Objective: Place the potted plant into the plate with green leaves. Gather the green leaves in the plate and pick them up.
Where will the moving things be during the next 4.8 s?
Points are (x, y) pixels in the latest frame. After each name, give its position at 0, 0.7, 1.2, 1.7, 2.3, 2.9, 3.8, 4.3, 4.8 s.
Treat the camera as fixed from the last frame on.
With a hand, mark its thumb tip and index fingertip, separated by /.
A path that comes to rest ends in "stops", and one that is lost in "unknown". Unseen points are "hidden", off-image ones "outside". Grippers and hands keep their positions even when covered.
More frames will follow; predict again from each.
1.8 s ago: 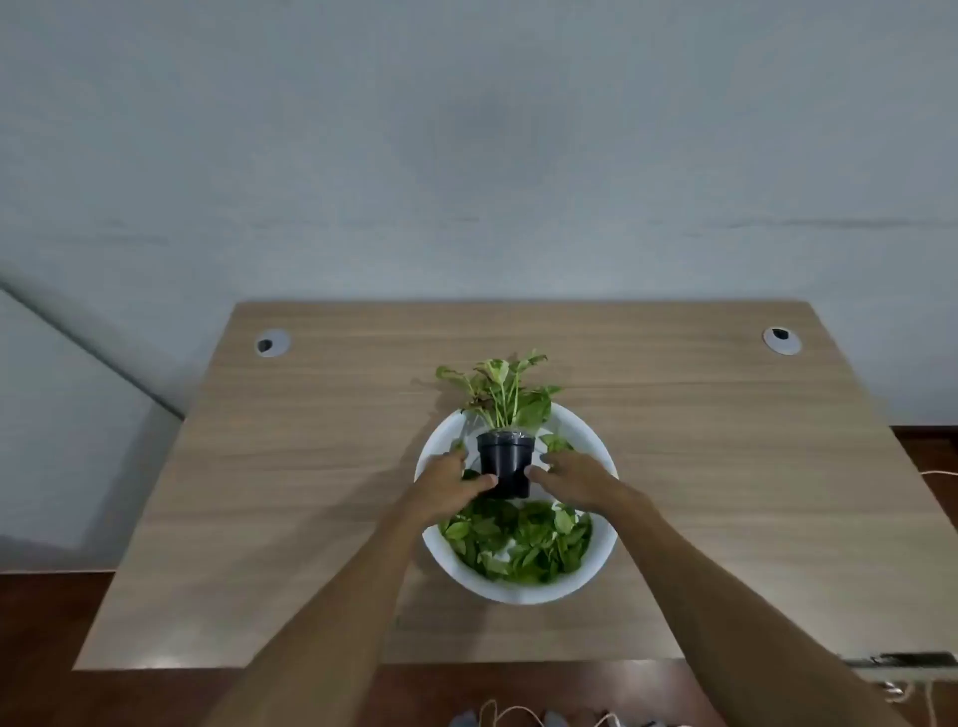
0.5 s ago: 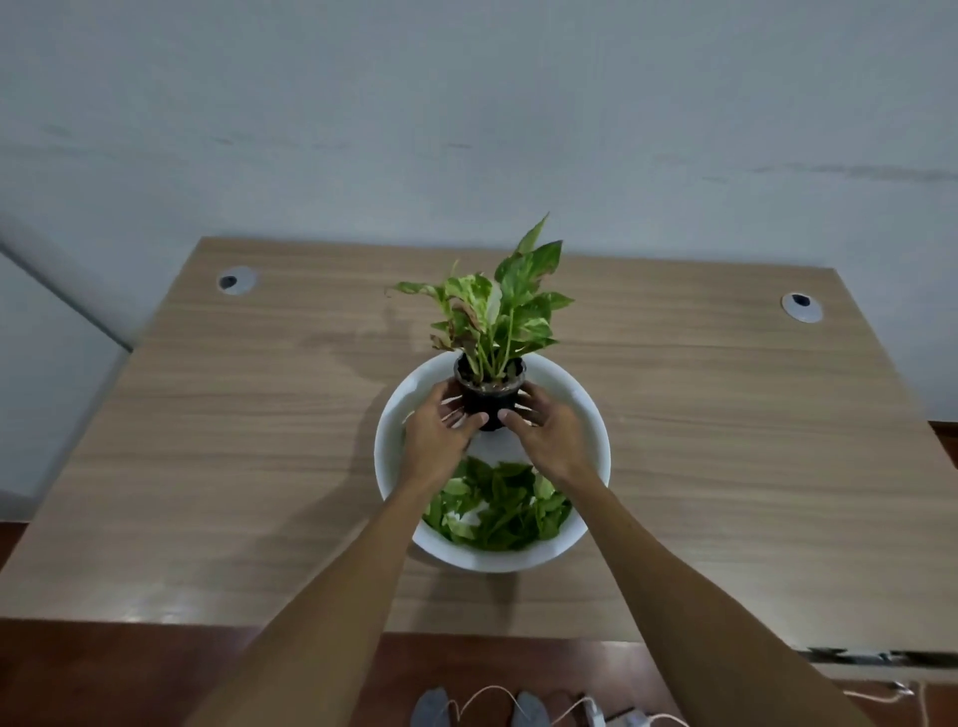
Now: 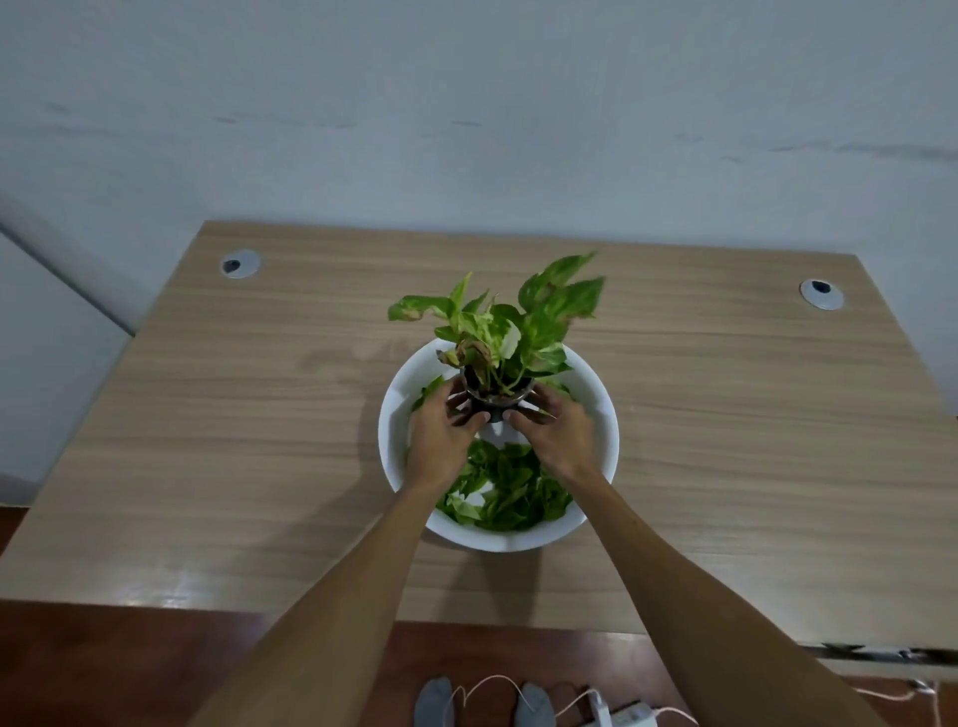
large bunch of green leaves: (501, 486) (501, 486) (495, 480) (502, 487) (494, 488) (496, 492) (474, 494) (462, 494) (464, 490)
left hand: (484, 416)/(473, 379) (480, 410)/(478, 384) (433, 415)/(454, 385) (454, 438)/(455, 419) (448, 438)/(455, 419) (461, 494)/(460, 453) (457, 467)/(455, 433) (452, 469)/(457, 432) (457, 464)/(455, 425)
right hand: (506, 415)/(515, 382) (505, 414)/(512, 389) (558, 416)/(543, 380) (534, 441)/(543, 413) (532, 454)/(540, 426) (535, 485)/(532, 458) (502, 466)/(508, 426) (474, 457)/(474, 421) (473, 458)/(473, 419)

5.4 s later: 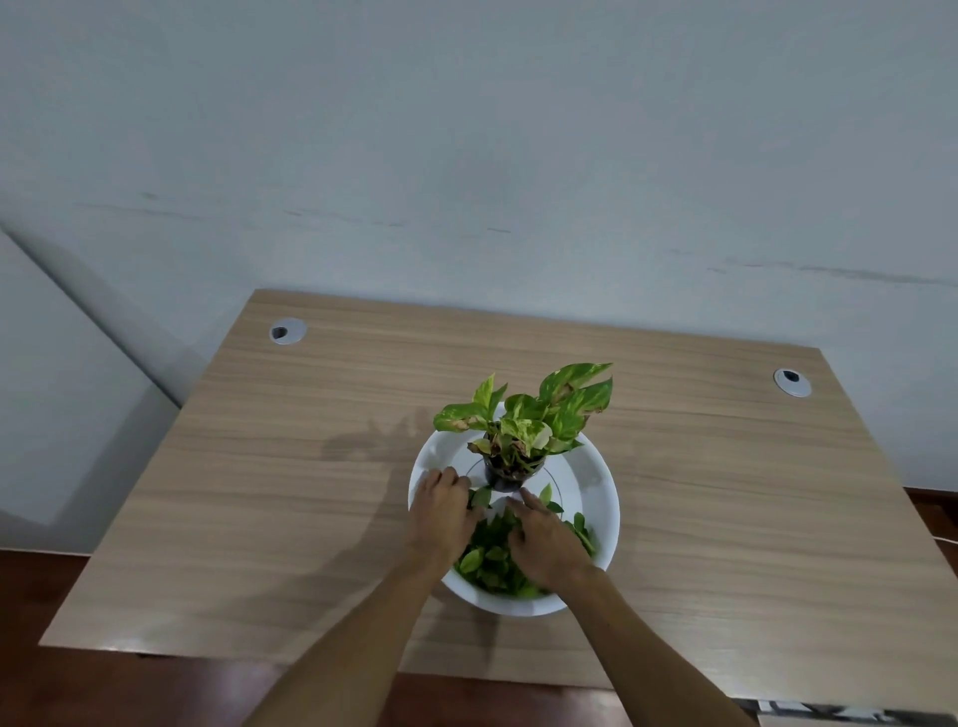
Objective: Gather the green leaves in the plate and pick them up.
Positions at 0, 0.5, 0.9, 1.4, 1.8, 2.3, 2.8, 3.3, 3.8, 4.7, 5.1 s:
left hand: (480, 501)/(469, 487) (456, 511)/(448, 522) (466, 520)/(458, 505) (481, 541)/(477, 521) (477, 538)/(473, 519) (476, 533)/(469, 500) (476, 527)/(472, 531) (456, 529)/(468, 502) (472, 548)/(475, 541) (483, 561)/(484, 573) (468, 552)/(489, 506)
right hand: (519, 530)/(508, 496) (520, 530)/(508, 492) (551, 513)/(546, 490) (542, 551)/(538, 550) (505, 557)/(499, 544) (557, 528)/(561, 512) (537, 536)/(539, 534) (492, 576)/(479, 551) (515, 577)/(508, 556) (505, 599)/(515, 565) (515, 572)/(525, 524)

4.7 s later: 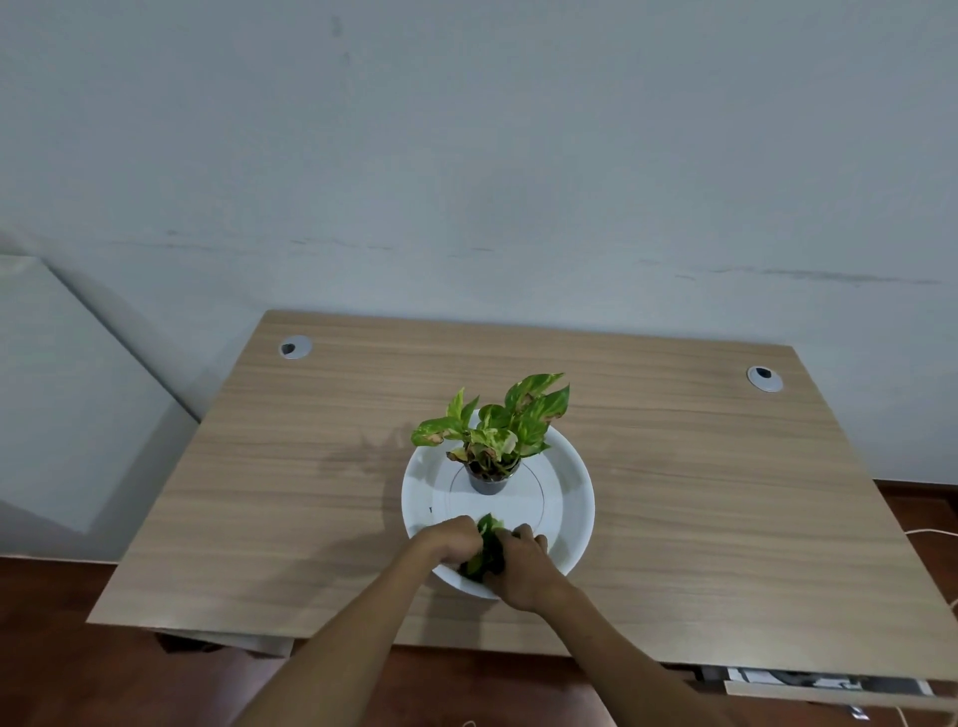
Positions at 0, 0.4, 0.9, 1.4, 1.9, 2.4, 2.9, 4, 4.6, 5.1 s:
large bunch of green leaves: (485, 549) (488, 547) (494, 554) (493, 557) (492, 557) (491, 559) (485, 566) (487, 570) (491, 569) (498, 532)
left hand: (468, 543)/(468, 552) (456, 536)/(476, 497) (474, 539)/(480, 506) (474, 546)/(470, 544) (487, 584)/(479, 540) (479, 570)/(484, 546) (480, 528)/(480, 534) (473, 584)/(479, 549) (478, 569)/(476, 567) (493, 528)/(488, 518)
right hand: (488, 576)/(499, 547) (496, 551)/(508, 511) (505, 546)/(517, 506) (491, 555)/(500, 568) (499, 582)/(500, 558) (486, 588)/(484, 566) (486, 598)/(481, 558) (491, 590)/(483, 558) (500, 571)/(498, 564) (506, 532)/(501, 525)

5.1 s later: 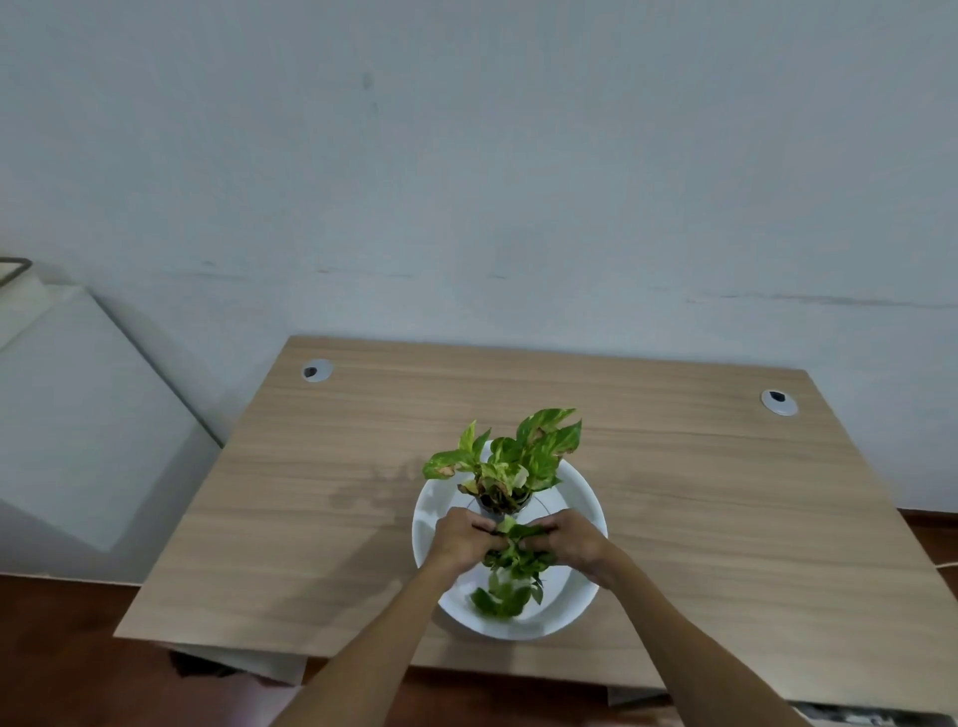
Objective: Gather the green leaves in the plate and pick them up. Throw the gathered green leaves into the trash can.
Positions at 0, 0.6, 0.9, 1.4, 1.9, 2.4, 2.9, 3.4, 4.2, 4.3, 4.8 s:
large bunch of green leaves: (513, 550) (516, 552) (514, 550) (511, 541) (499, 550) (421, 549) (278, 533) (127, 541) (188, 592) (194, 594) (208, 606)
left hand: (509, 546)/(503, 536) (509, 555)/(503, 539) (507, 551)/(501, 541) (500, 545)/(495, 536) (492, 559)/(486, 547) (408, 554)/(398, 538) (241, 535)/(241, 527) (71, 549)/(79, 539) (152, 587)/(157, 581) (158, 588)/(163, 581) (161, 580)/(184, 584)
right hand: (521, 550)/(516, 543) (519, 540)/(512, 543) (507, 555)/(505, 545) (504, 543)/(502, 537) (496, 555)/(493, 550) (414, 554)/(414, 549) (246, 537)/(253, 528) (77, 547)/(91, 538) (165, 574)/(157, 582) (173, 574)/(168, 583) (191, 578)/(206, 571)

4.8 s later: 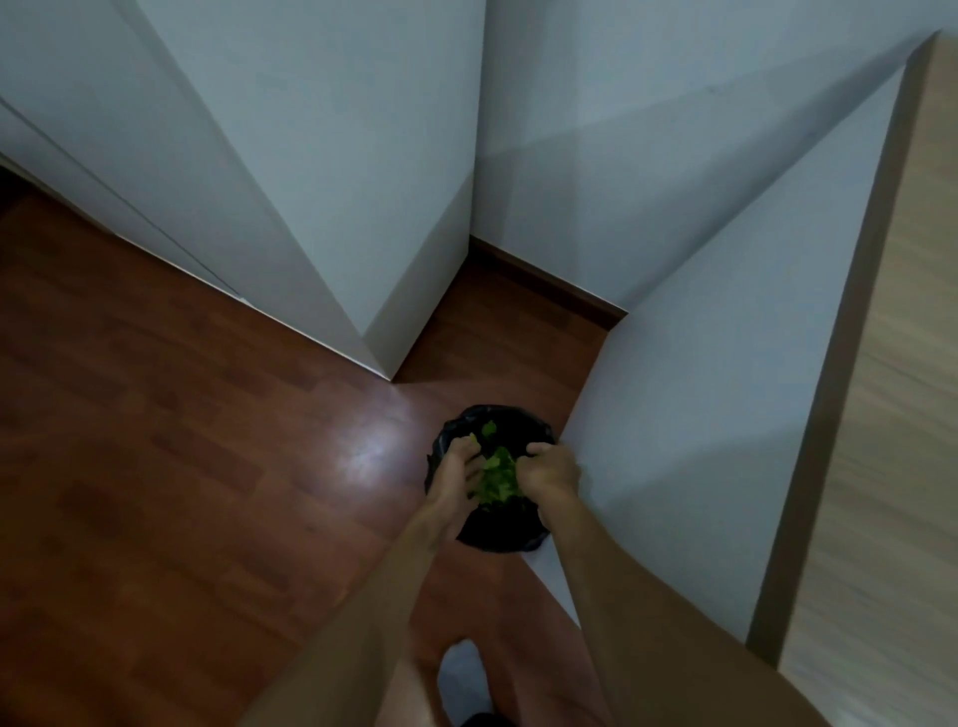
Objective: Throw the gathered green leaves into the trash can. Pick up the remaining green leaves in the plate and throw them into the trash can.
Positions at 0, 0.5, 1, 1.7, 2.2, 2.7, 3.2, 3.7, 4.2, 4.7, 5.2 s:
left hand: (473, 442)/(487, 448) (471, 443)/(474, 441) (488, 420)/(507, 430) outside unknown
right hand: (524, 462)/(530, 450) (538, 442)/(543, 425) (533, 407)/(541, 391) outside unknown

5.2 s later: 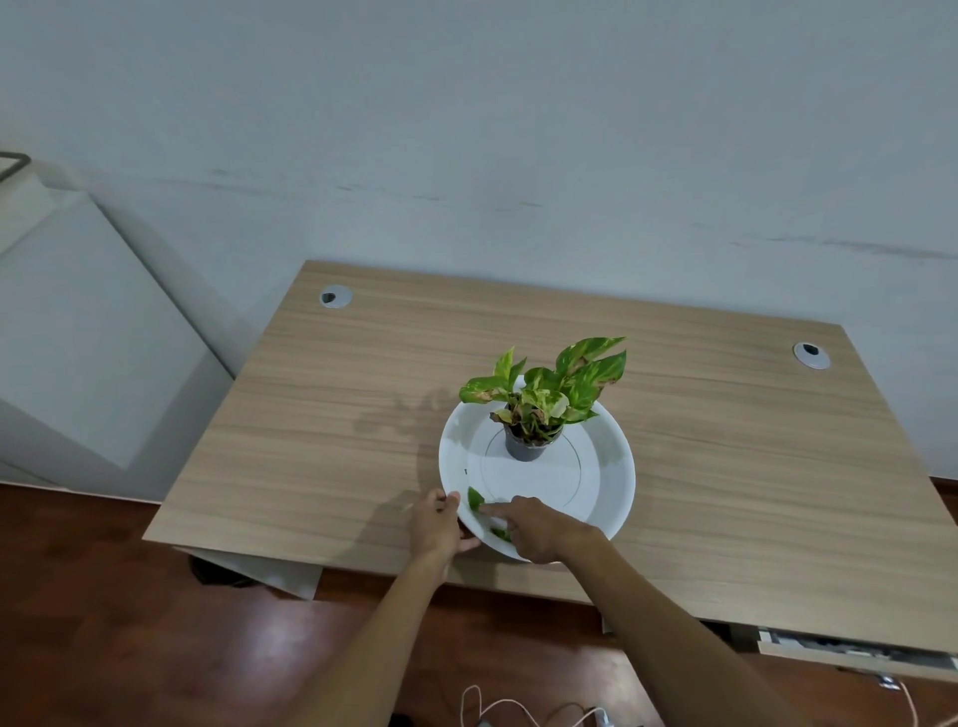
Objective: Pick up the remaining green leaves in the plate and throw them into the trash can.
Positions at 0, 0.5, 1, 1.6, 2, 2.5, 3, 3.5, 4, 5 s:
small clump of green leaves: (493, 522) (489, 514) (490, 519) (506, 523) (505, 528) (504, 532) (515, 529) (458, 472) (431, 494) (438, 533)
left hand: (455, 495)/(464, 501) (456, 496)/(465, 500) (456, 492)/(465, 500) (457, 493)/(463, 502) (457, 494)/(463, 503) (457, 492)/(462, 502) (457, 493)/(460, 500) (417, 451)/(445, 442) (421, 463)/(447, 436) (433, 505)/(458, 487)
right hand: (515, 535)/(480, 503) (497, 511)/(474, 479) (488, 494)/(470, 462) (539, 505)/(505, 482) (539, 534)/(485, 500) (528, 525)/(495, 521) (514, 531)/(498, 534) (458, 473)/(452, 460) (433, 490)/(412, 487) (507, 530)/(498, 520)

